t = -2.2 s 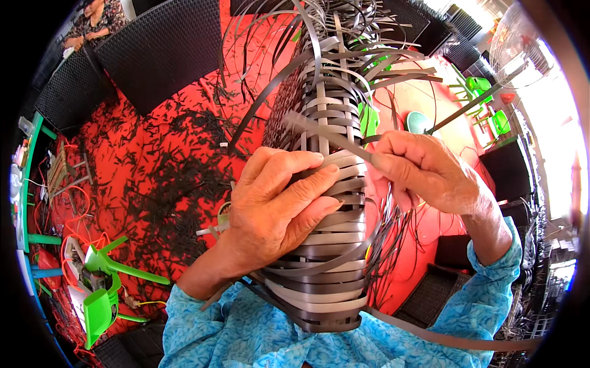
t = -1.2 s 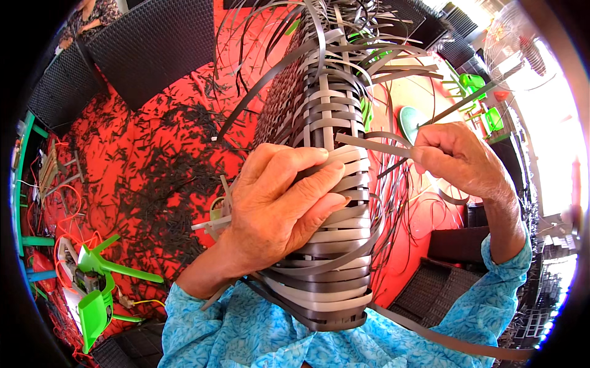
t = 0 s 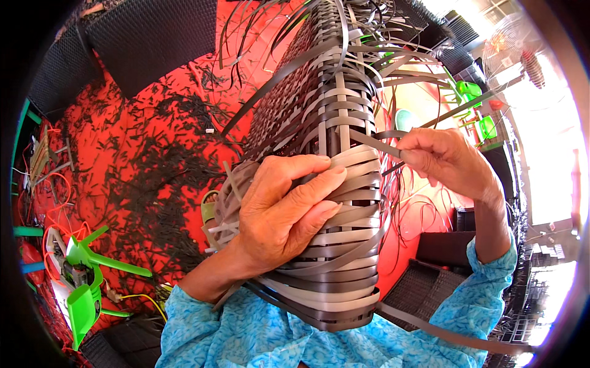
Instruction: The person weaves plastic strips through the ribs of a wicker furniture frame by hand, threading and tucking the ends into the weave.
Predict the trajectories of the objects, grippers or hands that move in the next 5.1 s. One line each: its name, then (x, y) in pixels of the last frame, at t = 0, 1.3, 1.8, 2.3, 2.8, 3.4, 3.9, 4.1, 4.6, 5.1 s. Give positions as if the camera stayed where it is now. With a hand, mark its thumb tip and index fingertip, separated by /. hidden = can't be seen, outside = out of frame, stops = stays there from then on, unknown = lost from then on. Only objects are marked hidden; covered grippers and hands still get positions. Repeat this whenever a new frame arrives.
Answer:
grey plastic weaving strip: (382, 146) (335, 137) (300, 115) (351, 144) (352, 153) (328, 158) (290, 158) (285, 173) (346, 160) (346, 160)
left hand: (337, 204)/(339, 173) (341, 221)/(348, 184) (337, 220)/(345, 186) (318, 174)/(327, 164) (334, 168)/(349, 164) (293, 158)/(303, 168) (202, 164)/(205, 167) (203, 157)/(202, 156) (300, 159)/(300, 134) (316, 155)/(312, 143)
right hand: (403, 154)/(400, 156) (340, 135)/(338, 122) (302, 120)/(310, 118) (355, 133)/(351, 133) (351, 146)/(346, 133) (358, 197)/(352, 172) (367, 214)/(354, 177) (374, 188)/(370, 156) (382, 156)/(376, 132) (370, 176)/(371, 146)

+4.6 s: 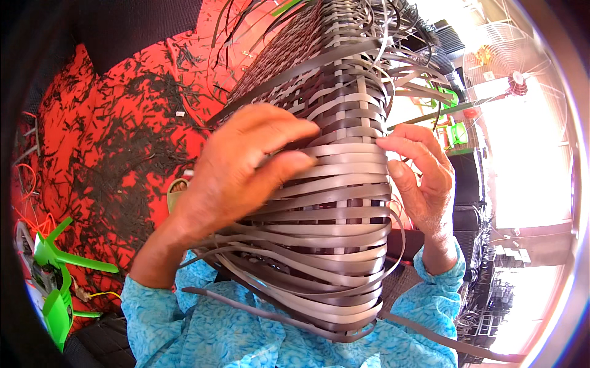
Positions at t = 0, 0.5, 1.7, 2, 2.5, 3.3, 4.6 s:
grey plastic weaving strip: hidden (346, 141) (357, 156) (369, 145) (447, 70) (424, 108) (398, 79)
left hand: (301, 163)/(303, 135) (316, 159)/(315, 146) (327, 160)/(314, 161) (354, 130)/(329, 134) (437, 117)/(463, 110) (347, 197)/(364, 157) (310, 169)/(361, 142)
right hand: (384, 167)/(382, 143) (373, 187)/(379, 157) (375, 186)/(378, 165) (401, 168)/(395, 146) (451, 85)/(408, 86) (512, 98)/(508, 99) (471, 85)/(472, 81)

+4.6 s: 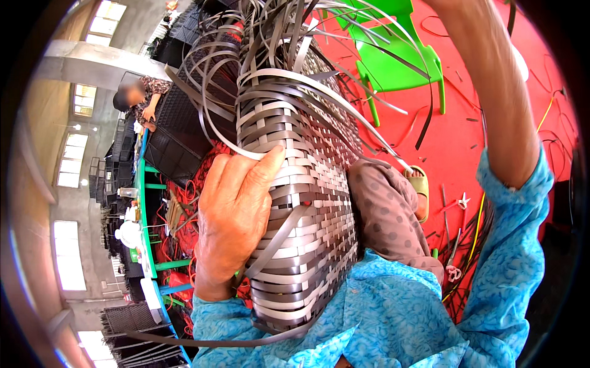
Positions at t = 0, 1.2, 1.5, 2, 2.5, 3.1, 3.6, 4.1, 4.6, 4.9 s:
grey plastic weaving strip: (210, 115) (355, 162) (346, 204) (323, 146) (299, 149) (286, 156) (262, 156) (231, 142) (274, 157) (276, 150)
left hand: (259, 189)/(279, 147) (260, 198)/(273, 165) (262, 199)/(276, 162) (256, 183)/(255, 165) (260, 174)/(258, 162) (266, 170)/(259, 164) (234, 155)/(243, 158) (236, 176)/(241, 163) (274, 172)/(288, 166) (279, 168)/(296, 158)

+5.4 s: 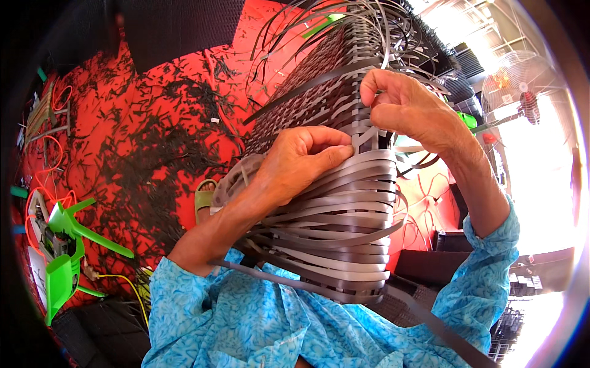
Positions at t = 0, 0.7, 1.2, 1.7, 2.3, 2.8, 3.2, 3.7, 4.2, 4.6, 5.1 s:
grey plastic weaving strip: (366, 136) (372, 141) (373, 142) (364, 149) (347, 145) (325, 122) (310, 113) (346, 156) (341, 154) (340, 155) (332, 151)
left hand: (347, 151)/(350, 145) (350, 151)/(356, 149) (350, 153)/(356, 148) (349, 155)/(353, 147) (318, 138)/(321, 151) (306, 135)/(313, 145) (335, 176)/(330, 165) (338, 182)/(331, 164) (326, 176)/(319, 152) (327, 177)/(319, 152) (319, 149)/(316, 141)
right hand: (374, 117)/(374, 106) (378, 123)/(377, 112) (378, 122)/(369, 115) (369, 146)/(366, 132) (357, 125)/(356, 116) (330, 136)/(325, 121) (322, 118)/(314, 110) (353, 144)/(351, 139) (350, 141)/(349, 136) (347, 143)/(344, 138) (335, 144)/(333, 138)

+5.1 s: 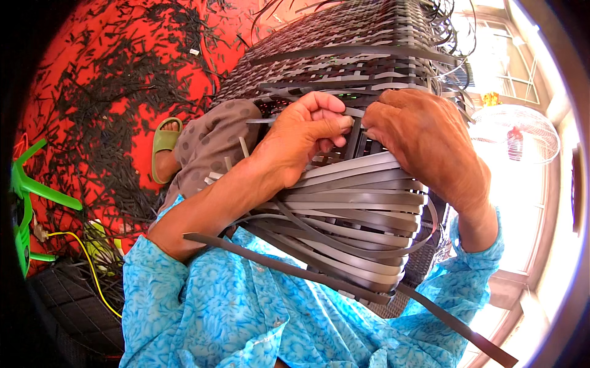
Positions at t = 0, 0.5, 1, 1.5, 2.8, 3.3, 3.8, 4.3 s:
grey plastic weaving strip: (356, 124) (284, 104) (364, 123) (378, 139) stops
grey plastic weaving strip: hidden hidden hidden hidden (406, 130) (401, 139) (406, 134) (510, 131)
left hand: (346, 119)/(342, 109) (199, 86)/(190, 79) (302, 117)/(315, 102) (361, 104)/(383, 98) (405, 135)/(413, 104) (400, 142)/(407, 127) (407, 115)/(430, 124) (545, 109)/(544, 105)
right hand: (378, 124)/(377, 117) (396, 190)/(404, 156) (445, 181)/(439, 159) (412, 168)/(413, 148) (402, 180)/(403, 147) (383, 177)/(404, 157) (375, 172)/(384, 156) (489, 158)/(475, 134)

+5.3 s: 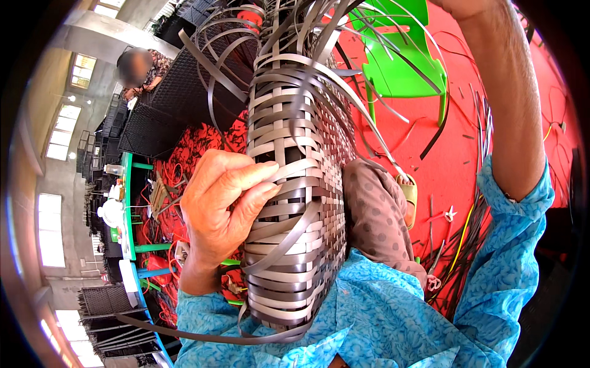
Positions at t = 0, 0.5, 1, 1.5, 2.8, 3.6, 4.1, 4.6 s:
grey plastic weaving strip: (186, 118) (197, 130) (272, 67) (321, 54) (329, 138) (333, 142) (311, 145) (300, 152)
left hand: (274, 186)/(268, 167) (272, 133)/(261, 157) (262, 134)/(251, 159) (266, 181)/(258, 173) (275, 176)/(275, 158) (279, 173)/(279, 151) (272, 146)/(277, 146) (288, 155)/(289, 135)

